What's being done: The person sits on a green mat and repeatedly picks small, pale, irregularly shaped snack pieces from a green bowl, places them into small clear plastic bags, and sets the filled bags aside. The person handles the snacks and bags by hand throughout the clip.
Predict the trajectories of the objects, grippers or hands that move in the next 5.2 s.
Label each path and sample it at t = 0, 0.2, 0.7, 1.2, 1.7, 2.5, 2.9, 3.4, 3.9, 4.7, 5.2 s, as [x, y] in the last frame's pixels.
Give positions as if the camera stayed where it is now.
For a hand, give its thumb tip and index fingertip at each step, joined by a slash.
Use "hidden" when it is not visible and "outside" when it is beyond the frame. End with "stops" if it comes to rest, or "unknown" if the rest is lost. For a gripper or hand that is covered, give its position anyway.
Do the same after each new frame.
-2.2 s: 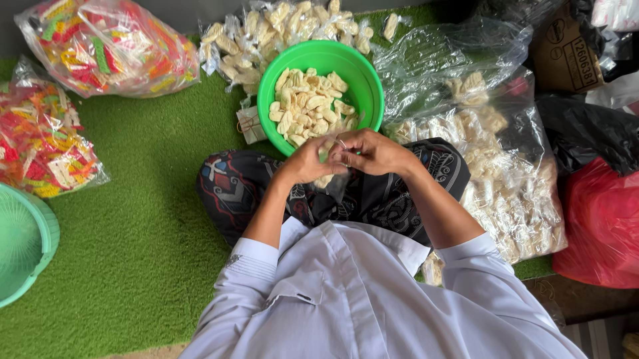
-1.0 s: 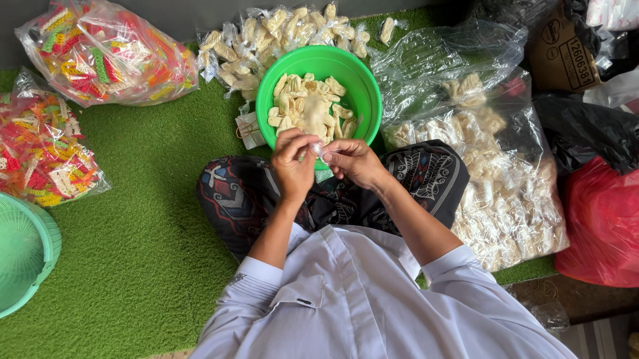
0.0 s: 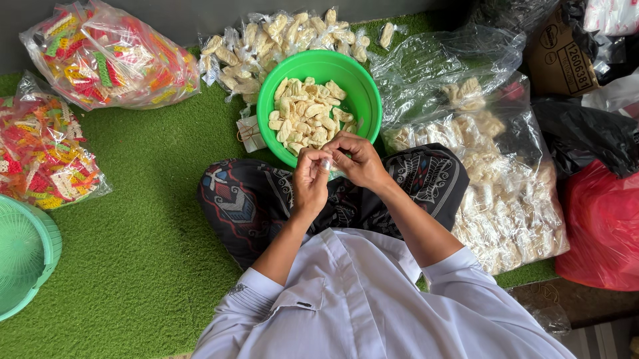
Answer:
small clear plastic bag with pale snack: [329, 168] [337, 171] [345, 180] [320, 158] [318, 158] [327, 159] [327, 161] [333, 169] hidden hidden hidden
left hand: [329, 161]/[329, 158] [331, 162]/[329, 158] [332, 180]/[337, 176] [319, 152]/[316, 148] [317, 151]/[313, 146] [329, 159]/[330, 158] [327, 156]/[325, 156] [331, 165]/[334, 173] [347, 190]/[343, 182] [341, 188]/[335, 187] [328, 160]/[320, 142]
right hand: [329, 152]/[325, 151] [329, 155]/[324, 157] [330, 169]/[322, 172] [324, 150]/[323, 143] [326, 156]/[323, 144] [333, 158]/[334, 153] [330, 160]/[334, 155] [336, 165]/[341, 158] [359, 98]/[355, 98] [366, 113]/[363, 114] [339, 164]/[336, 157]

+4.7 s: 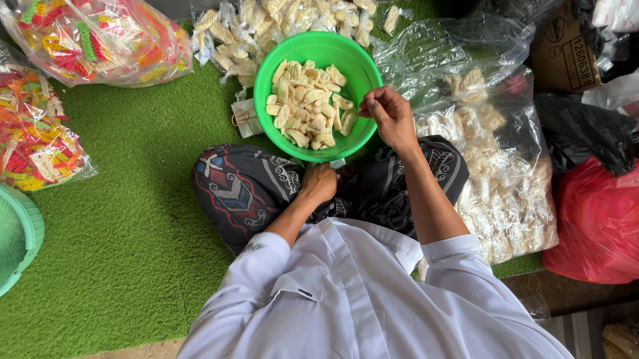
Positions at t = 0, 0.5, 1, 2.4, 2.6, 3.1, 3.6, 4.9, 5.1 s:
small clear plastic bag: hidden [333, 150] [329, 127] [326, 175] [324, 176] [328, 177] [325, 158] [331, 151] [336, 151]
left hand: [338, 176]/[332, 174] [329, 147]/[321, 127] [312, 134]/[310, 118] [321, 160]/[311, 173] [314, 172]/[309, 170] [315, 174]/[318, 169] [310, 152]/[315, 147] [340, 158]/[344, 157] [346, 160]/[338, 165]
right hand: [371, 99]/[367, 100] [340, 152]/[337, 144] [344, 130]/[349, 137] [342, 180]/[340, 179] [359, 131]/[351, 128] [343, 126]/[337, 123] [349, 108]/[348, 104] [334, 149]/[335, 116] [332, 144]/[336, 141]

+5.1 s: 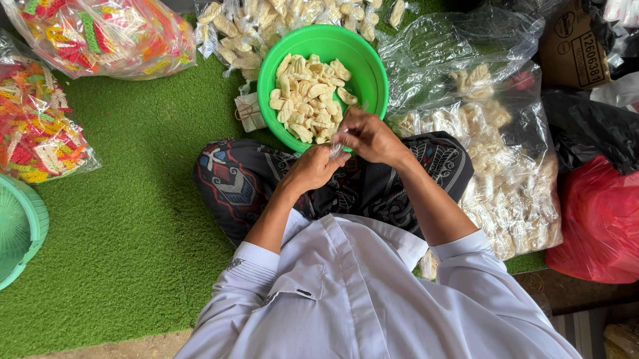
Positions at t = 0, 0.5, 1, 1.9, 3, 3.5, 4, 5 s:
small clear plastic bag: [336, 148] [321, 179] [330, 137] [354, 178] [325, 133] [323, 138] [333, 136] [335, 157]
pale oblong snack piece: hidden [318, 190] [332, 187] [360, 182] hidden hidden hidden hidden
left hand: [346, 156]/[338, 162] [331, 154]/[321, 175] [320, 142]/[322, 132] [345, 183]/[351, 176] [323, 128]/[323, 126] [319, 127]/[321, 121] [334, 134]/[334, 130] [331, 140]/[337, 148]
right hand: [333, 141]/[336, 137] [336, 151]/[325, 144] [338, 137]/[345, 137] [345, 167]/[340, 169] [337, 129]/[332, 124] [329, 140]/[330, 125] [339, 134]/[341, 129] [336, 146]/[340, 139]

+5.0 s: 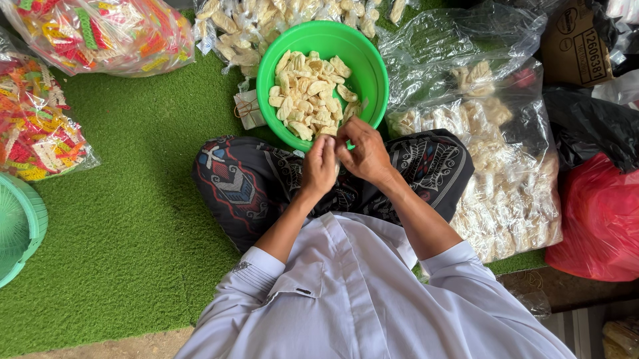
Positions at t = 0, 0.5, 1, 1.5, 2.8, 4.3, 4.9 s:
small clear plastic bag: [335, 158] [356, 159] hidden hidden hidden hidden hidden
left hand: [331, 140]/[338, 148] [340, 166]/[339, 167] [345, 166]/[337, 166] [333, 161]/[335, 157] [330, 162]/[334, 157] [328, 158]/[319, 158] [319, 144]/[319, 146]
right hand: [337, 146]/[340, 139] [370, 144]/[363, 142] [390, 66]/[385, 65] [377, 99]/[372, 101] [374, 117]/[369, 120] [339, 151]/[339, 118] [337, 143]/[337, 154]

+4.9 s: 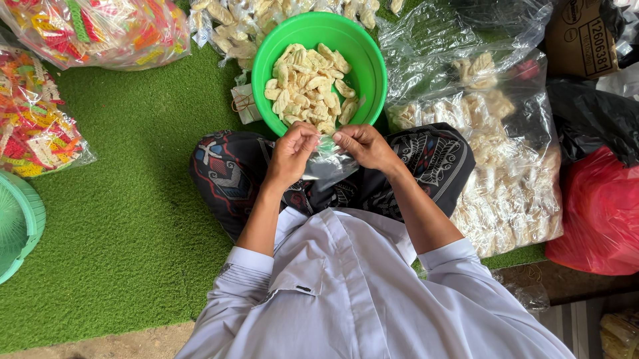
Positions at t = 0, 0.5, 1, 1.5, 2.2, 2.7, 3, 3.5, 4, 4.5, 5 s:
small clear plastic bag: [327, 160] [331, 164] [316, 186] [322, 189] [324, 159] [323, 150] [322, 139] [324, 146] [332, 163] [321, 137] [306, 122]
pale oblong snack piece: [344, 89] [344, 89] [344, 89] [344, 89] [344, 89] [340, 89] [325, 127] [330, 156] [334, 183] [315, 153] [302, 113]
left hand: [317, 138]/[317, 141] [317, 142]/[321, 147] [318, 156]/[318, 165] [318, 179]/[309, 186] [312, 154]/[311, 150] [308, 146]/[313, 139] [315, 144]/[313, 130] [333, 154]/[326, 112] [345, 161]/[346, 155] [309, 135]/[312, 143] [307, 128]/[303, 121]
right hand: [336, 137]/[336, 148] [333, 149]/[351, 153] [329, 170]/[324, 159] [332, 188]/[339, 191] [352, 110]/[348, 104] [345, 97]/[346, 92] [340, 124]/[337, 114] [340, 155]/[332, 147] [332, 138]/[328, 109] [337, 125]/[346, 128] [320, 152]/[314, 151]

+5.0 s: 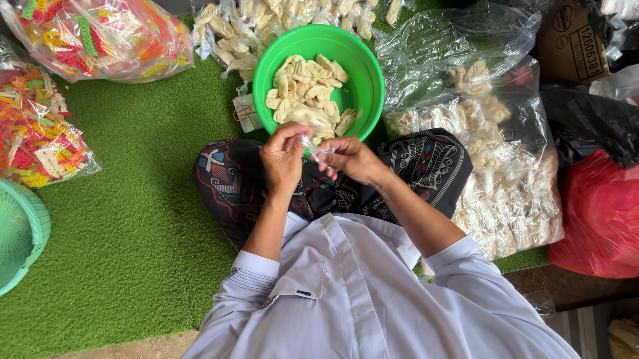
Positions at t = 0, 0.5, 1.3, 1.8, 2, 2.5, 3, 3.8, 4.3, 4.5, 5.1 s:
small clear plastic bag: [308, 130] [342, 177] [318, 142] [330, 150] [327, 145] [337, 161] [329, 54] hidden hidden hidden hidden
pale oblong snack piece: [306, 118] [343, 179] hidden hidden hidden hidden [328, 57] hidden hidden hidden hidden
small clear plastic bag: hidden hidden hidden hidden hidden hidden hidden hidden [332, 160] [334, 159] [356, 126]
left hand: [309, 136]/[305, 129] [337, 180]/[337, 176] [318, 136]/[321, 131] [331, 145]/[330, 147] [326, 137]/[324, 139] [332, 155]/[332, 158] [353, 178]/[348, 167] [347, 170]/[337, 162] [331, 146]/[320, 121] [330, 142]/[324, 125] [336, 163]/[337, 155]
right hand: [322, 159]/[316, 158] [338, 165]/[334, 167] [324, 150]/[324, 127] [331, 147]/[335, 136] [327, 151]/[330, 141] [336, 144]/[337, 141] [379, 81]/[385, 61] [366, 110]/[362, 105] [343, 147]/[340, 142] [342, 149]/[339, 143] [372, 118]/[370, 119]

